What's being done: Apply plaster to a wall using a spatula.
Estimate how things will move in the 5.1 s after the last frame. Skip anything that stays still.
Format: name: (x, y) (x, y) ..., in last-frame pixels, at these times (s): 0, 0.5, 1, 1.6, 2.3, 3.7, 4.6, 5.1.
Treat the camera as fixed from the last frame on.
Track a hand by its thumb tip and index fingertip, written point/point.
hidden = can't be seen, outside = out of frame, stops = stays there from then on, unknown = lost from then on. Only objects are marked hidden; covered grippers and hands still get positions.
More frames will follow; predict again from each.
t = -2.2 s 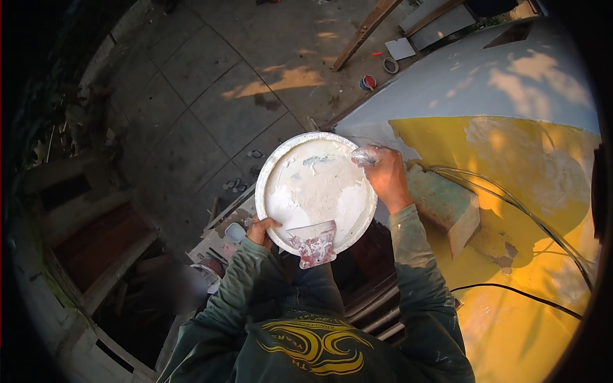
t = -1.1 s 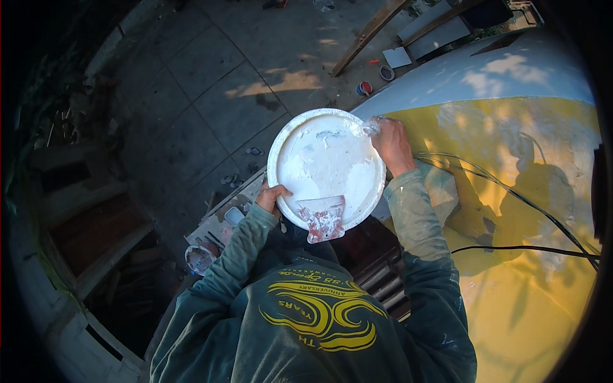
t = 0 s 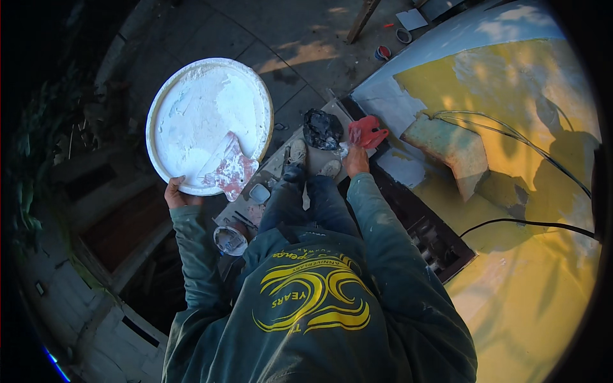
round white plastic lid: (210, 126) (229, 111) (258, 102) (252, 105) (271, 110) (244, 138) (263, 153) (288, 190)
plaster-covered red spatula: (231, 169) (241, 159) (257, 157) (246, 175) (259, 180) (322, 127) (341, 307) (507, 329)
left hand: (182, 178)/(184, 160) (187, 163)/(194, 143) (194, 139)/(216, 119) (205, 148)/(225, 130) (231, 155)/(242, 128) (210, 178)/(225, 155) (211, 172)/(229, 149) (226, 187)/(245, 176)
right hand: (348, 155)/(348, 150) (376, 132)/(377, 130) (363, 167)/(372, 155) (250, 182)/(297, 170) (273, 194)/(296, 156) (315, 131)/(337, 121) (344, 323)/(363, 301) (501, 343)/(514, 328)

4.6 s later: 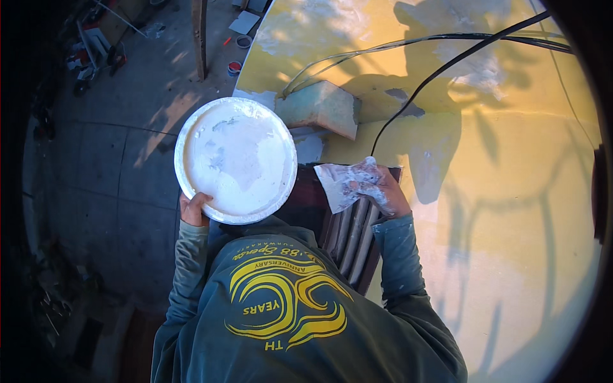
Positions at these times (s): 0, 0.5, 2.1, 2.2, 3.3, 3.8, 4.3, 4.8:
round white plastic lid: (236, 161) (268, 166) (330, 178) (330, 179) (334, 180) (331, 177) stops
plaster-covered red spatula: (346, 183) (435, 149) (436, 159) (451, 139) (441, 193) (437, 151) (444, 140) (432, 171)
left hand: (206, 198)/(207, 178) (227, 196)/(233, 183) (299, 200)/(304, 192) (300, 200)/(305, 192) (306, 199)/(310, 191) (306, 193)/(310, 185) (303, 195)/(308, 186) (300, 197)/(306, 184)
right hand: (355, 184)/(351, 172) (440, 156)/(438, 145) (442, 159)/(439, 157) (453, 140)/(450, 137) (449, 192)/(448, 187) (438, 155)/(440, 154) (448, 144)/(448, 138) (435, 171)/(437, 172)

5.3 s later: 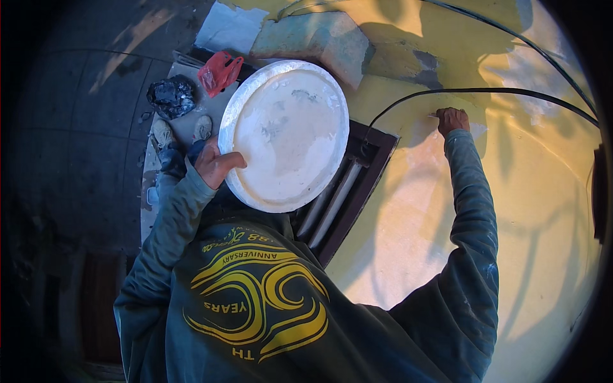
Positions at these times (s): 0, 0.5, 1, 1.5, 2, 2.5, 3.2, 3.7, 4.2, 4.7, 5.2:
round white plastic lid: (284, 136) (285, 138) (283, 140) (282, 136) (286, 134) (279, 148) (285, 149) (302, 160) (284, 154) (179, 106) (124, 94)
plaster-covered red spatula: (436, 115) (474, 136) (416, 174) (450, 116) (403, 173) (340, 198) (335, 265) (323, 270) (335, 247) (350, 207) (395, 58)
left hand: (236, 163)/(246, 141) (234, 162)/(245, 142) (233, 161)/(244, 141) (231, 160)/(240, 136) (223, 155)/(236, 129) (214, 141)/(235, 119) (225, 114)/(251, 102) (250, 123)/(275, 110) (191, 149)/(223, 111) (84, 166)/(106, 111) (54, 170)/(66, 126)
right hand: (443, 116)/(442, 115) (477, 142)/(474, 135) (428, 173)/(428, 170) (453, 119)/(453, 121) (405, 178)/(406, 163) (347, 204)/(347, 195) (336, 280)/(344, 266) (318, 284)/(328, 269) (339, 257)/(344, 244) (365, 223)/(369, 203) (399, 68)/(401, 56)

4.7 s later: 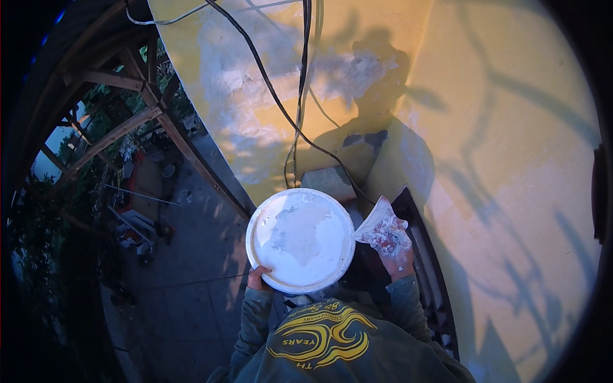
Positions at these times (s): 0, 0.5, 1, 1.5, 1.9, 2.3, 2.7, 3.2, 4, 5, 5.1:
round white plastic lid: (301, 240) (276, 250) (272, 251) (269, 249) (276, 249) (274, 250) (275, 251) (291, 233) (293, 234) (269, 245) (262, 246)
plaster-covered red spatula: (381, 227) (359, 163) (357, 152) (318, 148) (345, 164) (349, 163) (372, 136) (319, 203) (298, 192) (393, 165) (386, 163)
left hand: (268, 271)/(271, 255) (248, 282)/(249, 269) (248, 288)/(249, 275) (244, 282)/(244, 270) (251, 282)/(250, 269) (250, 283)/(250, 272) (248, 284)/(248, 272) (272, 272)/(270, 260) (281, 271)/(279, 260) (243, 274)/(245, 262) (237, 275)/(237, 264)
right hand: (395, 227)/(388, 219) (364, 164)/(361, 159) (356, 152)/(356, 151) (320, 155)/(328, 146) (347, 159)/(344, 159) (350, 162)/(347, 159) (374, 142)/(372, 136) (329, 210)/(320, 196) (310, 195)/(302, 187) (395, 170)/(395, 164) (386, 170)/(389, 165)

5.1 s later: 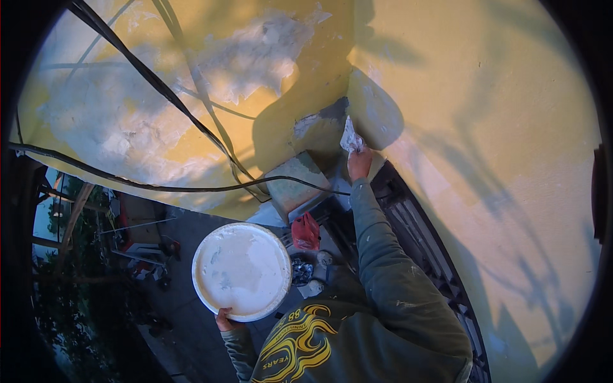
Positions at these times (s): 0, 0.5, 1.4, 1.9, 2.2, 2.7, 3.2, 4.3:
plaster-covered red spatula: (351, 137) (342, 129) (330, 134) (341, 115) (321, 140) (333, 119) (334, 119) (343, 118)
right hand: (352, 146)/(355, 138) (340, 139)/(345, 130) (333, 147)/(335, 134) (333, 126)/(345, 108) (320, 151)/(325, 136) (330, 127)/(330, 124) (331, 132)/(336, 119) (339, 129)/(343, 118)

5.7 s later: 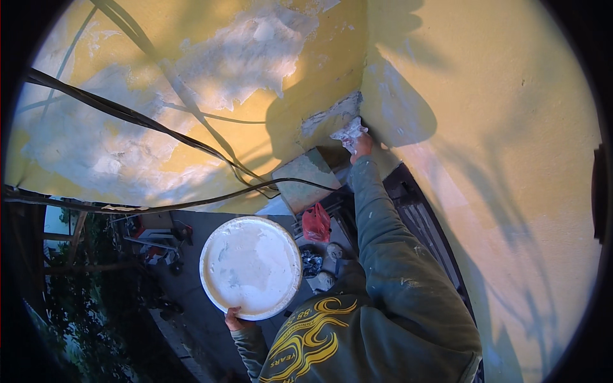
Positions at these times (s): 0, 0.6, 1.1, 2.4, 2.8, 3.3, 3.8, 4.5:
round white plastic lid: (251, 268) (252, 275) (252, 272) (263, 256) (261, 261) (265, 264) (261, 267) (247, 277)
plaster-covered red spatula: (350, 132) (337, 124) (355, 111) (336, 180) (265, 229) (259, 251) (358, 174) (340, 110)
left hand: (236, 310)/(235, 294) (240, 316)/(238, 301) (239, 314)/(238, 299) (251, 300)/(247, 286) (262, 303)/(258, 293) (268, 300)/(266, 291) (248, 306)/(245, 291) (234, 313)/(233, 302)
right hand: (351, 135)/(349, 130) (339, 128)/(339, 118) (354, 123)/(357, 111) (360, 191)/(351, 172) (272, 230)/(256, 221) (272, 250)/(260, 244) (376, 174)/(366, 153) (331, 119)/(340, 111)

